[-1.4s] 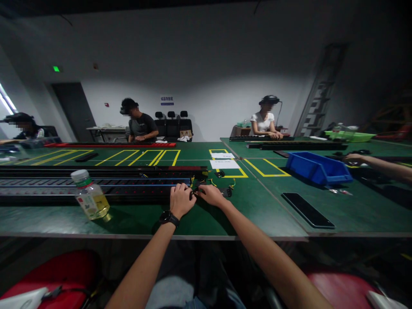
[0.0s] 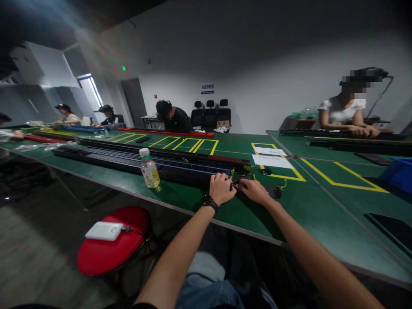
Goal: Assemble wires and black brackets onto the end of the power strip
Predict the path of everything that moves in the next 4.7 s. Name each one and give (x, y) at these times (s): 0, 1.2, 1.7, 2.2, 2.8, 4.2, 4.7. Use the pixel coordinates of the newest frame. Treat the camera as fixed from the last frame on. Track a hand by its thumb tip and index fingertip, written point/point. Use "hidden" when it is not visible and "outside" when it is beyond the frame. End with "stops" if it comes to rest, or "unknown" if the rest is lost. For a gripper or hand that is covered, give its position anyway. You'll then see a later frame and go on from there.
white power bank: (104, 231) (104, 231) (104, 231) (104, 231) (113, 228) (118, 227) (118, 227)
left hand: (234, 187)/(231, 185) (209, 187)/(210, 185) unknown

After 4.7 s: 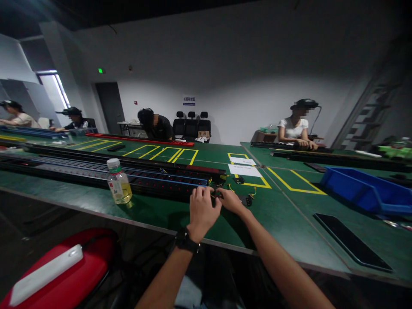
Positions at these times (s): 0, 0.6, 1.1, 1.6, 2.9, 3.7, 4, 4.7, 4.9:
black bracket with yellow-green wire: (248, 201) (248, 201) (236, 190) (235, 183) (239, 197) (228, 183) (225, 185) (222, 188) (222, 187)
left hand: (216, 199)/(214, 193) (209, 197)/(209, 196) (212, 194)/(211, 193) (212, 193)/(211, 194) (211, 193)/(211, 193) (207, 190)/(208, 189) (207, 190)/(207, 187) (203, 186)/(203, 185) (203, 186)/(203, 185)
right hand: (217, 197)/(215, 195) (224, 189)/(220, 186) (237, 186)/(237, 186) (234, 186)/(232, 181) (244, 193)/(243, 193) (227, 178)/(228, 180) (222, 180)/(224, 182) (220, 184)/(221, 182) (219, 184)/(221, 182)

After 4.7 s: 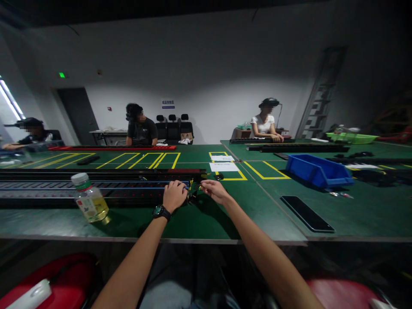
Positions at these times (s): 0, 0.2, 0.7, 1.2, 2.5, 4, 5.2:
black bracket with yellow-green wire: (202, 188) (202, 187) (199, 188) (198, 187) (203, 187) (202, 187) (216, 195)
left hand: (185, 189)/(185, 188) (185, 189)/(185, 188) (185, 190)/(185, 191) (197, 183)/(197, 188) (187, 185)/(190, 186) stops
right hand: (200, 185)/(202, 183) (200, 185)/(201, 182) (199, 186)/(200, 181) (197, 185)/(197, 181) (201, 182)/(202, 183) (202, 181)/(202, 183) (219, 191)/(218, 192)

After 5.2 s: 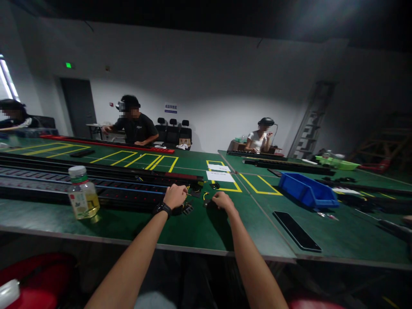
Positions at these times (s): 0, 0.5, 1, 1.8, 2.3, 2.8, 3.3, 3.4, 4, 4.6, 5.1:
black bracket with yellow-green wire: (210, 203) (211, 186) (205, 187) (197, 197) (194, 199) (194, 199) (192, 198) (192, 198) (192, 198) (192, 198) (194, 196)
right hand: (214, 200)/(213, 201) (214, 184)/(215, 188) (208, 189)/(209, 189) (199, 196)/(199, 197) (195, 200)/(194, 199) (194, 201)/(193, 201) (195, 202)/(190, 201) (195, 202)/(189, 200) unknown

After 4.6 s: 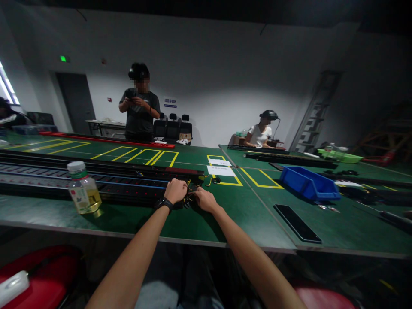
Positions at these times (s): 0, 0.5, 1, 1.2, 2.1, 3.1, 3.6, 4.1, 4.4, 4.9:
black bracket with yellow-green wire: (193, 192) (195, 190) (196, 191) (197, 191) stops
right hand: (196, 197)/(191, 197) (200, 192)/(196, 185) (200, 193)/(196, 187) (201, 192)/(197, 190) (203, 192)/(201, 192) (204, 188)/(203, 190) (204, 187)/(203, 190) (203, 191)/(202, 189) (203, 190)/(200, 186) (202, 193)/(199, 191)

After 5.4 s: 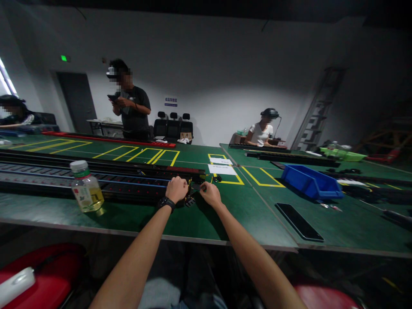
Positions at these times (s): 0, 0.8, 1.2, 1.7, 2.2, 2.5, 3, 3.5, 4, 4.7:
left hand: (184, 185)/(186, 187) (184, 185)/(186, 187) (184, 184)/(186, 187) (185, 185)/(186, 187) (184, 184)/(186, 188) (184, 184)/(186, 187) (184, 185)/(186, 187) (184, 183)/(187, 185) (195, 182)/(195, 183) (187, 176)/(187, 176)
right hand: (203, 190)/(201, 188) (201, 188)/(203, 189) (203, 187)/(200, 187) (201, 189)/(199, 189) (201, 192)/(199, 190) (203, 189)/(199, 187) (200, 191)/(198, 191) (200, 183)/(199, 186) (197, 182)/(196, 181) (200, 182)/(200, 184)

